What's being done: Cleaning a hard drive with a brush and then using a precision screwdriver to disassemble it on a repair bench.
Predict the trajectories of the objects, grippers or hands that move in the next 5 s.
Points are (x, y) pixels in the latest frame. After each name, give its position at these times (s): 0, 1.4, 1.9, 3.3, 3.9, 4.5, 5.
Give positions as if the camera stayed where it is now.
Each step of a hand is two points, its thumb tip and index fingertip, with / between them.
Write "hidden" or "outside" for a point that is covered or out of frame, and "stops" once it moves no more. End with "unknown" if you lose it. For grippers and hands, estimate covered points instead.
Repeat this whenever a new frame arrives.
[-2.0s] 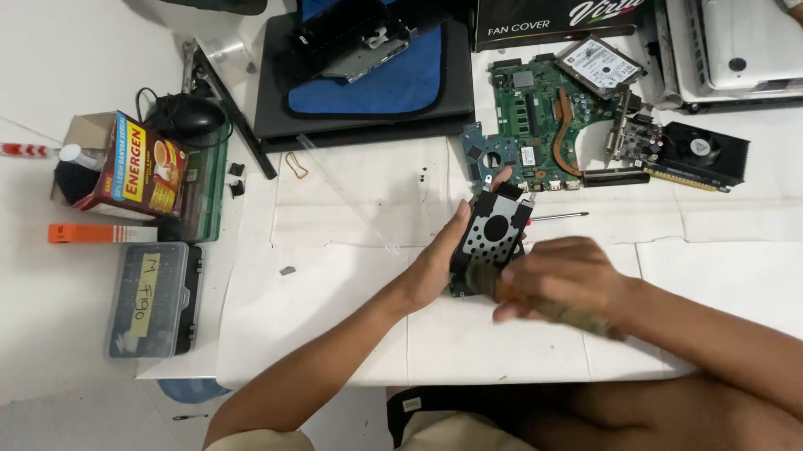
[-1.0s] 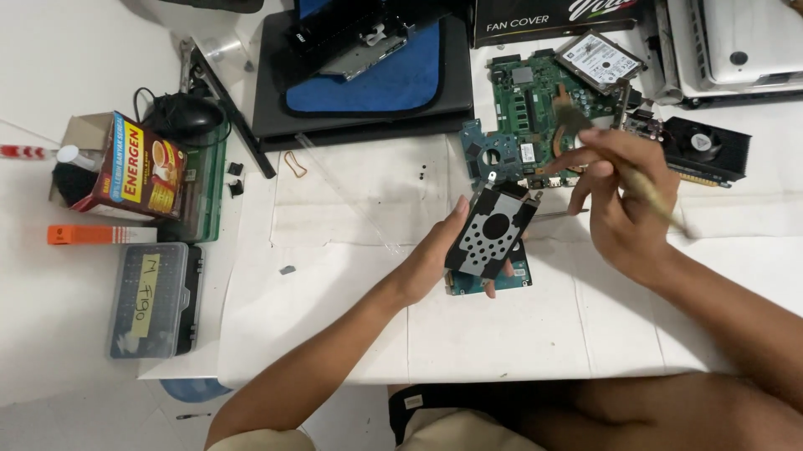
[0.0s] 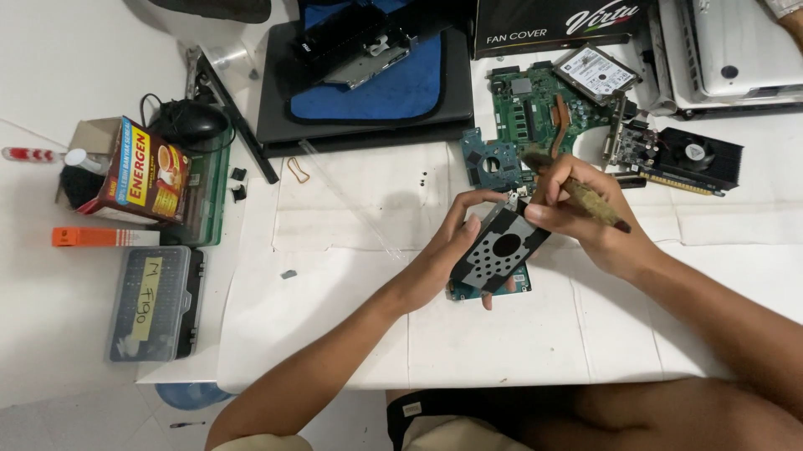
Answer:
black and silver drive caddy: (501, 248) (496, 241) (479, 226) (488, 242) (483, 233) (476, 229) (489, 242)
wooden-handled paintbrush: (577, 192) (580, 191) (612, 207) (565, 265) (581, 230) (533, 302) (586, 231)
left hand: (486, 224)/(516, 212) (485, 225)/(517, 198) (460, 197)/(497, 184) (466, 215)/(510, 200) (456, 205)/(502, 188) (447, 206)/(491, 181) (465, 212)/(508, 205)
right hand: (529, 210)/(550, 206) (515, 210)/(553, 207) (620, 233)/(576, 186) (526, 261)/(523, 246) (540, 223)/(541, 216) (491, 292)/(488, 283) (540, 218)/(547, 212)

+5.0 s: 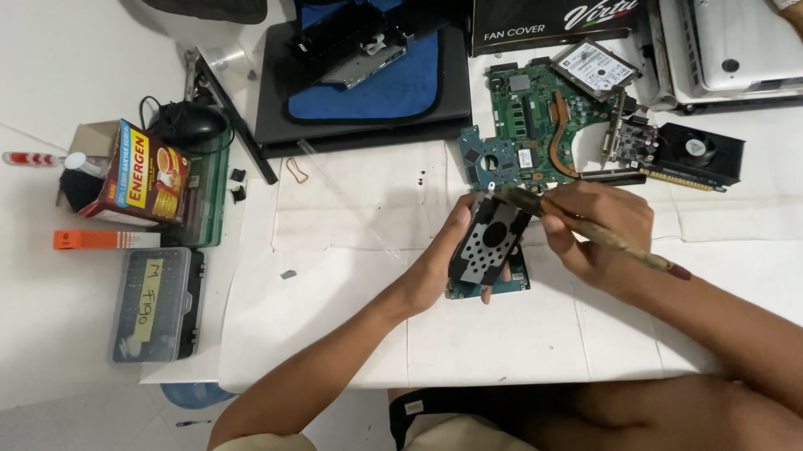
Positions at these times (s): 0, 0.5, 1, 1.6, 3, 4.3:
black and silver drive caddy: (489, 241) (493, 243) (494, 246) (487, 241) (474, 225) (477, 228)
wooden-handled paintbrush: (587, 229) (531, 320) (621, 217) (614, 235) (588, 246) (561, 180)
left hand: (464, 212)/(508, 204) (467, 211)/(504, 201) (479, 220)/(513, 223) (466, 210)/(505, 203) (447, 199)/(486, 171) (444, 190)/(509, 210)
right hand: (541, 217)/(548, 211) (492, 298)/(492, 290) (574, 204)/(584, 190) (565, 222)/(574, 207) (550, 235)/(546, 232) (534, 194)/(525, 178)

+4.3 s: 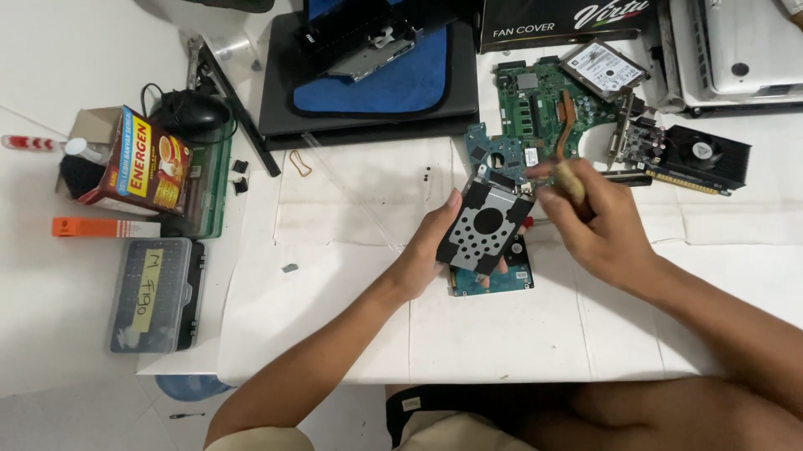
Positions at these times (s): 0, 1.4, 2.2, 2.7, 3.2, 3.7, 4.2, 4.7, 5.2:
black and silver drive caddy: (483, 228) (489, 240) (466, 233) (477, 233) (473, 230) (480, 242) (484, 251) (479, 238) (476, 237)
wooden-handled paintbrush: (568, 182) (596, 207) (596, 255) (558, 250) (534, 285) (550, 256) (561, 258) (537, 286) (577, 225)
left hand: (452, 189)/(516, 210) (481, 250)/(499, 204) (471, 203)/(463, 207) (448, 197)/(518, 190) (432, 192)/(507, 180) (444, 203)/(517, 229) (446, 205)/(527, 235) (464, 177)/(512, 195) (440, 191)/(519, 212)
right hand: (541, 195)/(532, 179) (547, 203)/(561, 176) (552, 267)/(566, 232) (523, 238)/(529, 230) (502, 283)/(508, 276) (499, 258)/(503, 251) (515, 255)/(520, 249) (502, 294)/(503, 288) (538, 215)/(544, 213)

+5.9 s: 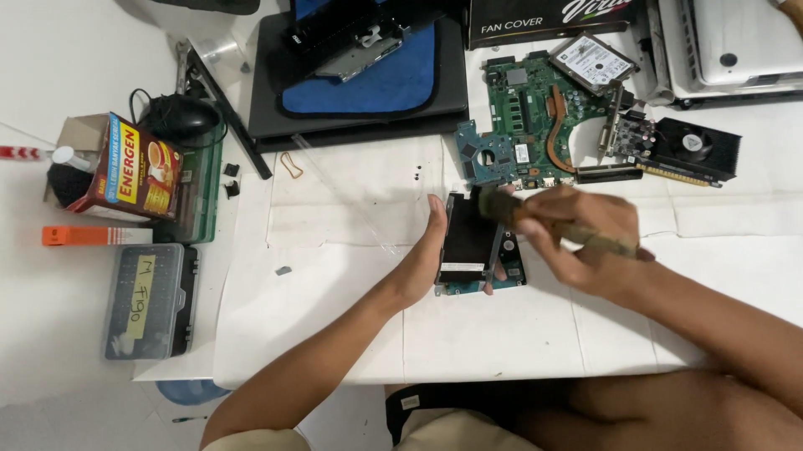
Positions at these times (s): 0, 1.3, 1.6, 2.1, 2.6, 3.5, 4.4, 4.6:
black and silver drive caddy: (470, 237) (533, 140) (532, 155) stops
wooden-handled paintbrush: (562, 229) (610, 131) (597, 131) (643, 140) (672, 208) (659, 245) stops
clear-lidded precision tool case: (151, 301) (151, 301) (151, 301) (151, 301) (151, 301) (164, 307) (181, 314) (181, 314)
slim orange and white box: (98, 236) (98, 236) (98, 236) (98, 236) (98, 236) (98, 236) (110, 266) (105, 243)
left hand: (438, 205)/(457, 200) (485, 240)/(482, 216) (481, 232)/(479, 218) (483, 232)/(487, 211) (263, 257)/(247, 223) (204, 300)/(151, 260) (168, 270)/(133, 258) (150, 257)/(118, 237)
right hand: (527, 221)/(531, 216) (568, 129)/(603, 136) (559, 137)/(587, 140) (577, 182)/(633, 128) (648, 237)/(651, 222) (640, 276)/(637, 256) stops

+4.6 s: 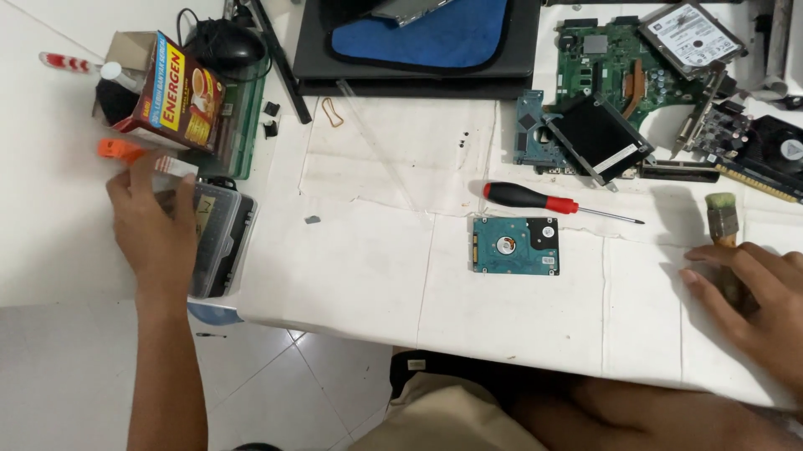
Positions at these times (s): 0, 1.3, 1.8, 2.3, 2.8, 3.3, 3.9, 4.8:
wooden-handled paintbrush: (728, 248) (709, 258) (700, 227) stops
clear-lidded precision tool case: (213, 242) (215, 247) (496, 214) (630, 224) (613, 240) (609, 242) (584, 232) (393, 103)
slim orange and white box: (147, 158) (161, 149) stops
left hand: (188, 179)/(159, 155) (245, 264)/(197, 212) (479, 288)/(508, 173) (538, 53)/(527, 30) (489, 4)/(485, 8) (493, 28)/(489, 33) (575, 296)/(605, 195) (332, 88)/(428, 73)
right hand: (688, 276)/(693, 259) (683, 284)/(688, 246) (629, 322)/(641, 193) (687, 236)/(675, 193) (672, 254)/(666, 192) (669, 256)/(661, 189) (673, 228)/(613, 177) (469, 139)/(459, 137)

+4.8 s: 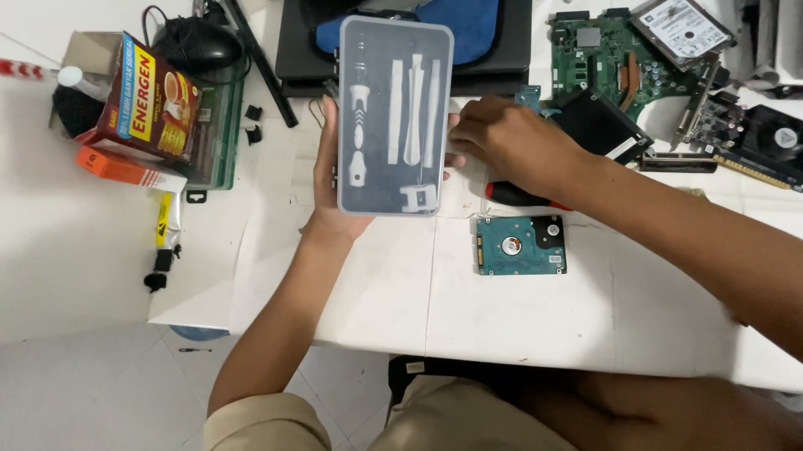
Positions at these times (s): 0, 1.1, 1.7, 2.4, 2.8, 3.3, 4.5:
clear-lidded precision tool case: (393, 116) (488, 192) (526, 264) (528, 267) (511, 268) (488, 210) (515, 261)
hard drive with teal circuit board: (521, 244) (595, 256) (624, 270) stops
white and black precision screwdriver handle: (359, 132) (459, 205) (478, 237) (497, 271) (482, 236) (463, 191) (491, 247)
left hand: (326, 103)/(427, 83) (441, 167)/(491, 191) (512, 287)/(542, 196) (499, 237)/(516, 267) (497, 239)/(506, 269) (449, 181)/(526, 213) (473, 217)/(512, 234)
right hand: (466, 147)/(455, 144) (582, 278)/(565, 251) (673, 413)/outside (600, 213)/(562, 191) (527, 271)/(513, 236) (535, 277)/(512, 206) (514, 215)/(515, 209)

